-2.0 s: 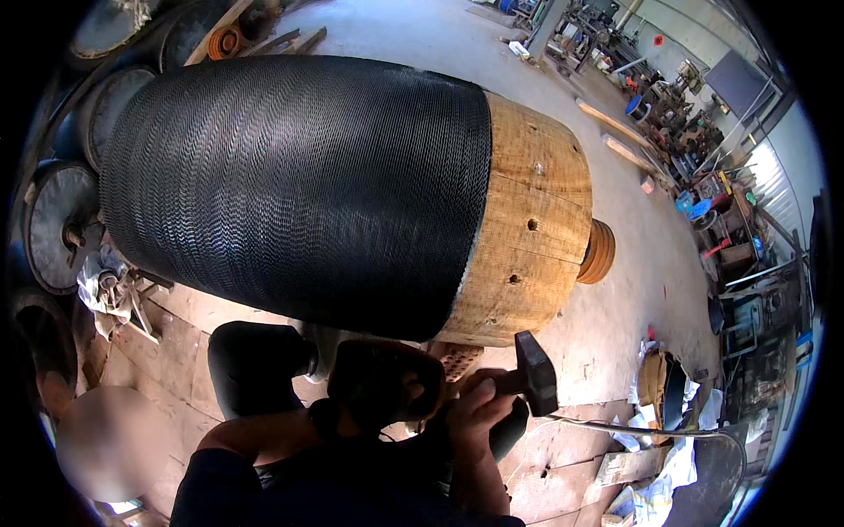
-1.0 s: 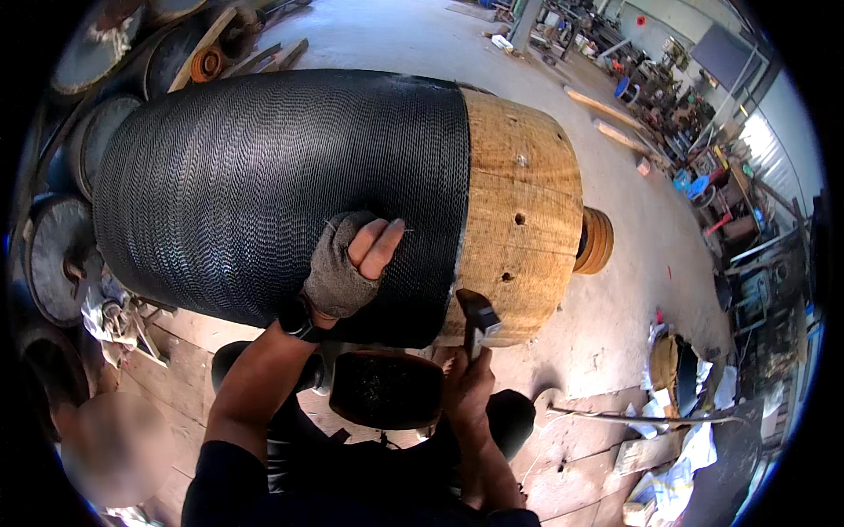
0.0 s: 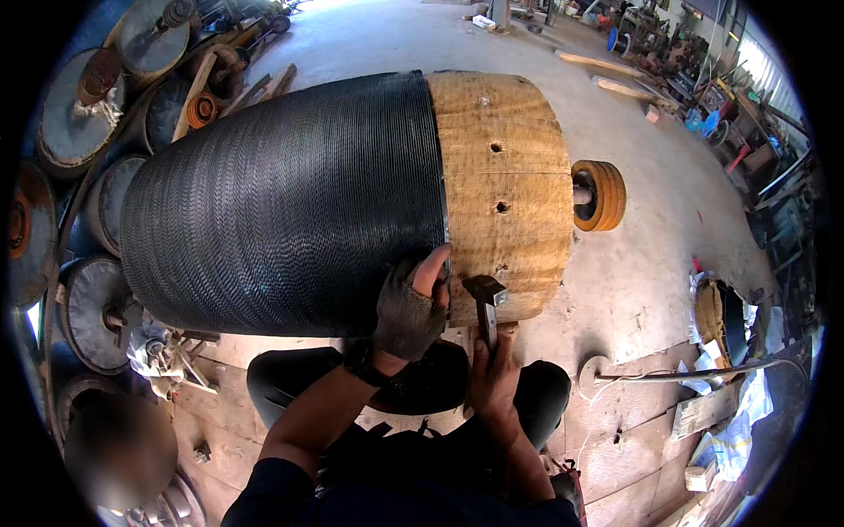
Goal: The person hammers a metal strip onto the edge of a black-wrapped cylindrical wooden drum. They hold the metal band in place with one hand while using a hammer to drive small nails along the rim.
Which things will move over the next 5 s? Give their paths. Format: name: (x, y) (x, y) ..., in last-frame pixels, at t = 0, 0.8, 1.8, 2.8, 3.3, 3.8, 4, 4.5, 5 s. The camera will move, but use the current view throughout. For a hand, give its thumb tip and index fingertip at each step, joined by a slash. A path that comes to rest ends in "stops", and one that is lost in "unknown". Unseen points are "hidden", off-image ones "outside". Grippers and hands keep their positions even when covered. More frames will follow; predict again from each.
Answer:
steel hammer with wooden handle: (487, 312) (494, 304) (567, 346) (527, 322) (494, 296) (530, 321) (497, 301) (522, 317) (507, 315)
left hand: (442, 286)/(444, 249) (455, 278)/(445, 230) (455, 388)/(459, 372) (402, 250)/(406, 230) (404, 245)/(408, 222) (400, 243)/(408, 219) (398, 237)/(404, 212) (400, 238)/(409, 212) (403, 260)/(414, 243)
right hand: (479, 344)/(490, 337) (485, 340)/(496, 334) (497, 347)/(496, 351) (502, 348)/(502, 352) (492, 330)/(499, 333) (497, 343)/(502, 345) (489, 335)/(497, 342) (500, 347)/(505, 349) (492, 346)/(497, 348)

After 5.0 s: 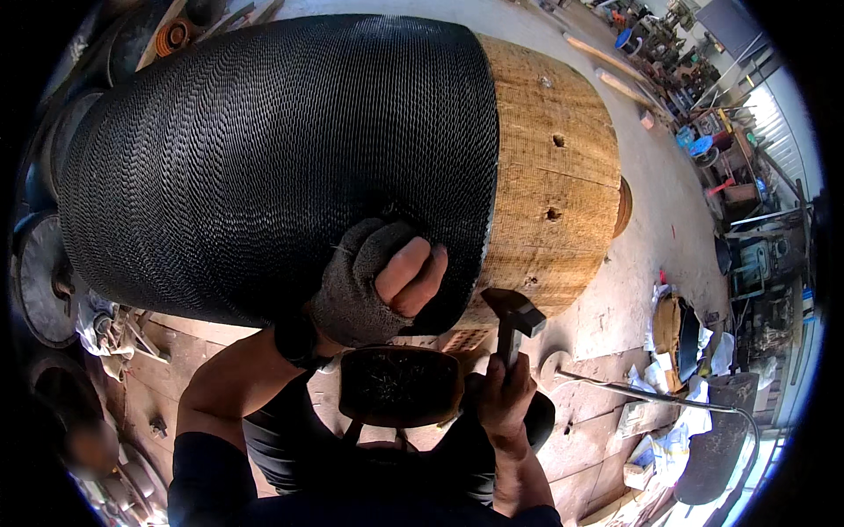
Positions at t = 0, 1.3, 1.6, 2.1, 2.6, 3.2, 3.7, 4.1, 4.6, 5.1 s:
steel hammer with wooden handle: (510, 329) (501, 367) (501, 348) (500, 323) (499, 306) (498, 300) (491, 299) (508, 315) (496, 303) (562, 362)
left hand: (418, 269)/(439, 255) (403, 208)/(437, 186) (452, 297)/(477, 281) (454, 287)/(483, 259) (472, 278)/(485, 235) (480, 286)/(489, 238) (433, 384)/(430, 368) (439, 392)/(436, 376) (438, 396)/(433, 379) (438, 384)/(432, 365)
right hand: (492, 361)/(495, 362) (485, 407)/(484, 397) (486, 386)/(485, 381) (488, 365)/(491, 358) (489, 352)/(499, 338) (494, 345)/(505, 328) (494, 341)/(495, 340) (497, 353)/(492, 351) (491, 348)/(496, 338) (515, 374)/(506, 369)

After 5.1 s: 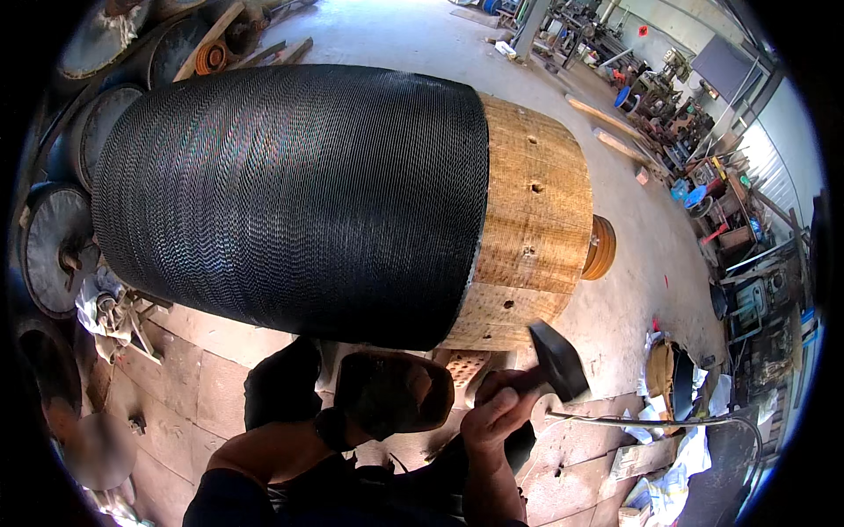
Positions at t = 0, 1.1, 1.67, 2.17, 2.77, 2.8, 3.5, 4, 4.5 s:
steel hammer with wooden handle: (546, 370) (525, 350) (484, 338) (480, 331) (487, 320) (488, 319) (483, 314) (486, 312) (512, 333)
left hand: (430, 401)/(425, 381) (403, 311)/(423, 288) (391, 213)/(417, 190) (448, 300)/(471, 276) (456, 287)/(478, 255) (457, 286)/(480, 254) (462, 291)/(472, 242) (461, 294)/(466, 240) (418, 401)/(424, 388)
right hand: (502, 380)/(494, 380) (480, 361)/(488, 359) (472, 370)/(477, 373) (470, 368)/(474, 372) (478, 358)/(482, 359) (478, 358)/(483, 359) (476, 356)/(490, 348) (479, 354)/(490, 352) (488, 363)/(496, 361)

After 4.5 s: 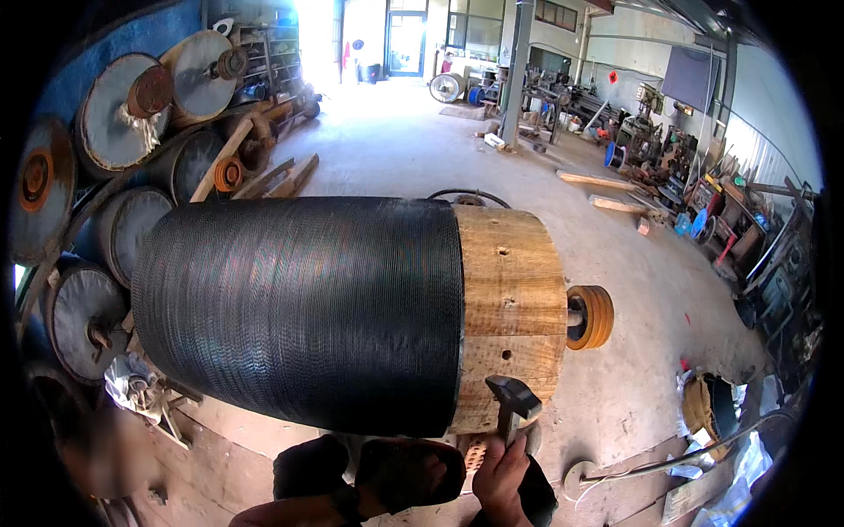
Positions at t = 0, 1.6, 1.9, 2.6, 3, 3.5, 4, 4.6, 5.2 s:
steel hammer with wooden handle: (510, 408) (497, 400) (492, 398) (517, 400) (498, 396) (522, 403) (530, 416) (525, 424) (497, 407)
left hand: (433, 479)/(439, 468) (438, 487)/(438, 478) (442, 492)/(439, 481) (444, 490)/(441, 473) (447, 488)/(442, 469) (448, 489)/(444, 466) (452, 478)/(455, 455) (391, 348)/(407, 330) (394, 344)/(413, 326)
right hand: (491, 437)/(499, 435) (490, 438)/(498, 441) (486, 430)/(493, 439) (493, 437)/(499, 442) (490, 428)/(497, 430) (496, 434)/(496, 440) (490, 429)/(499, 433) (484, 436)/(497, 431) (492, 436)/(475, 448)

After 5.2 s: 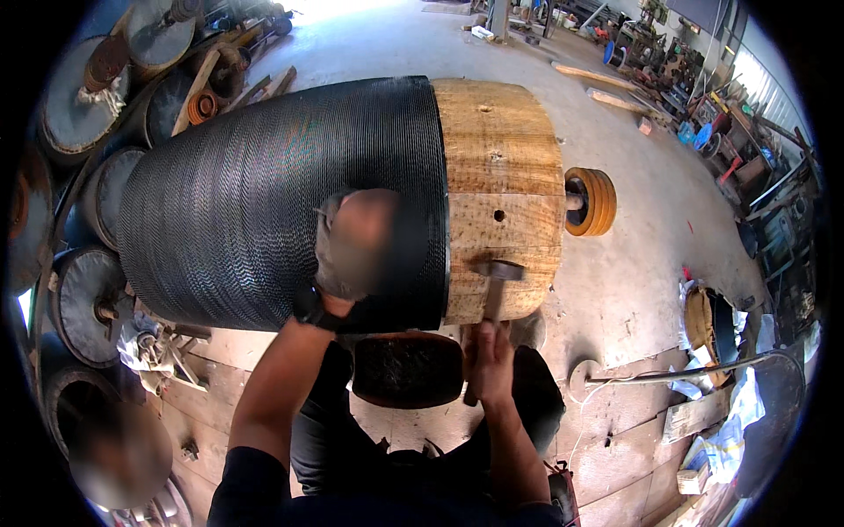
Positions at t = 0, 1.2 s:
steel hammer with wooden handle: (494, 290) (498, 312)
left hand: (373, 221)/(389, 197) (458, 282)/(453, 232)
right hand: (490, 323)/(473, 338) (486, 345)/(493, 343)

